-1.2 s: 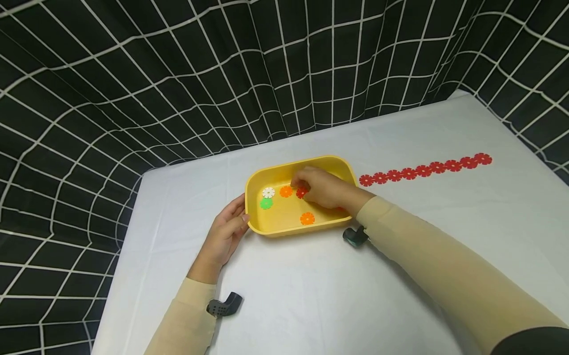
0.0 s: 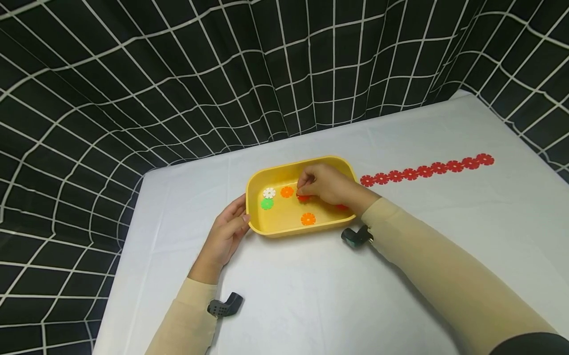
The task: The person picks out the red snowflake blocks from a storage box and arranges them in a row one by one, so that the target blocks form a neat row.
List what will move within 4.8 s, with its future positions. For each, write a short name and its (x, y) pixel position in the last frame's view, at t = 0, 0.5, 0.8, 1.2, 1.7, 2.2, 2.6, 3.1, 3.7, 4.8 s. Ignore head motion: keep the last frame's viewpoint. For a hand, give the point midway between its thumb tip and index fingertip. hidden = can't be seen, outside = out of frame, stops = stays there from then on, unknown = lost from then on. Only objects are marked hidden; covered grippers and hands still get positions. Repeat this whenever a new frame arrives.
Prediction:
red snowflake block: (303, 197) (303, 192) (301, 186) (301, 172) (323, 168) (359, 163) (385, 164) (430, 155) (472, 151) hidden
right hand: (304, 191) (303, 183) (303, 176) (306, 170) (330, 165) (364, 160) (390, 160) (437, 152) (480, 145) unknown

